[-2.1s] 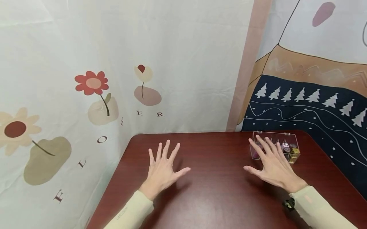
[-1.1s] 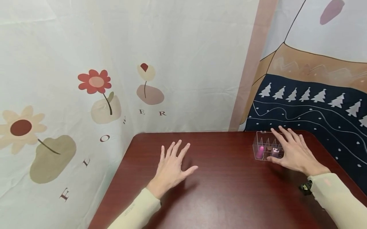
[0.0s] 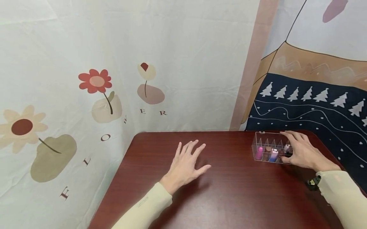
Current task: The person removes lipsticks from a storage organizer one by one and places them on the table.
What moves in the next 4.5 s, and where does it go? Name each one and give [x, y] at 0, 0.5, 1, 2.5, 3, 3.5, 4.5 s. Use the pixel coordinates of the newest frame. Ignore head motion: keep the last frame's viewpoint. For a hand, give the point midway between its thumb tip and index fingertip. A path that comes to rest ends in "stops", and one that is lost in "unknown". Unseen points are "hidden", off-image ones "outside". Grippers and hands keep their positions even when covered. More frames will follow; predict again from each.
clear plastic lipstick organizer: [275, 148] [269, 151] [259, 155] [233, 164] [226, 166] [222, 168] [220, 170]
pink and blue gradient lipstick: [287, 148] [281, 151] [270, 155] [245, 163] [237, 165] [232, 167] [230, 169]
magenta lipstick: [260, 153] [253, 156] [243, 161] [217, 170] [209, 173] [203, 175] [202, 177]
left hand: [202, 155] [203, 156] [204, 157] [211, 163] [204, 163] [199, 165] [198, 167]
right hand: [277, 146] [271, 149] [260, 153] [237, 160] [229, 162] [226, 164] [226, 166]

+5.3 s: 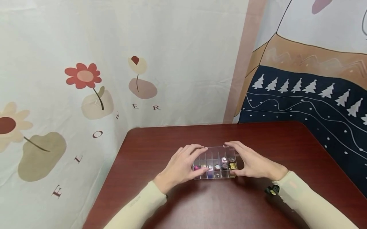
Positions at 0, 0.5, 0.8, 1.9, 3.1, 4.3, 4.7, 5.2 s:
pink and blue gradient lipstick: [224, 162] [224, 162] [224, 162] [224, 162] [224, 160] [219, 155] [208, 149] [196, 143]
left hand: [203, 159] [213, 157] [218, 158] [222, 161] [221, 161] [211, 153] [201, 148] [189, 142]

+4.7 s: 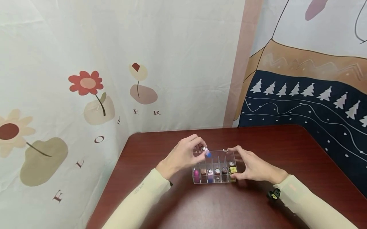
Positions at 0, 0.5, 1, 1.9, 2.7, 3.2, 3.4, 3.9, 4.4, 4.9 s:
pink and blue gradient lipstick: [207, 153] [195, 147] [187, 146] [182, 153] [183, 161] stops
left hand: [200, 151] [188, 146] [181, 144] [177, 153] [178, 158] [179, 157] [179, 156] [183, 152] [196, 154] [210, 158]

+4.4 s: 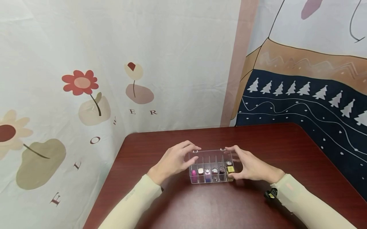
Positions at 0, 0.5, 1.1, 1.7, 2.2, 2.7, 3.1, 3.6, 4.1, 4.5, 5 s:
left hand: [194, 154] [207, 157] [219, 158] [224, 161] [226, 163] [225, 164] [225, 163] [225, 160] [225, 160] [224, 159] [221, 156]

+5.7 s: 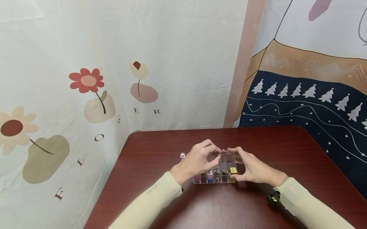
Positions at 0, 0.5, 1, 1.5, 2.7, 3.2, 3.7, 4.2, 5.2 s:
dark lipstick with silver top: [220, 158] [210, 158] [203, 158] [193, 157] [178, 157] [176, 157] [176, 158] stops
left hand: [215, 156] [205, 156] [198, 156] [188, 155] [171, 152] [169, 153] [170, 155] stops

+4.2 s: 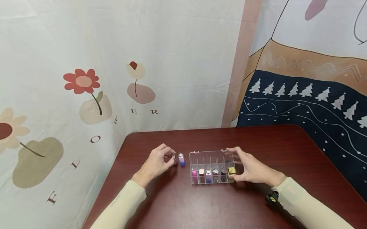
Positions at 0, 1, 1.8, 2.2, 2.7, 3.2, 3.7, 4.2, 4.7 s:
left hand: [169, 157] [170, 156] [177, 158] [184, 162] [191, 167] [191, 173] stops

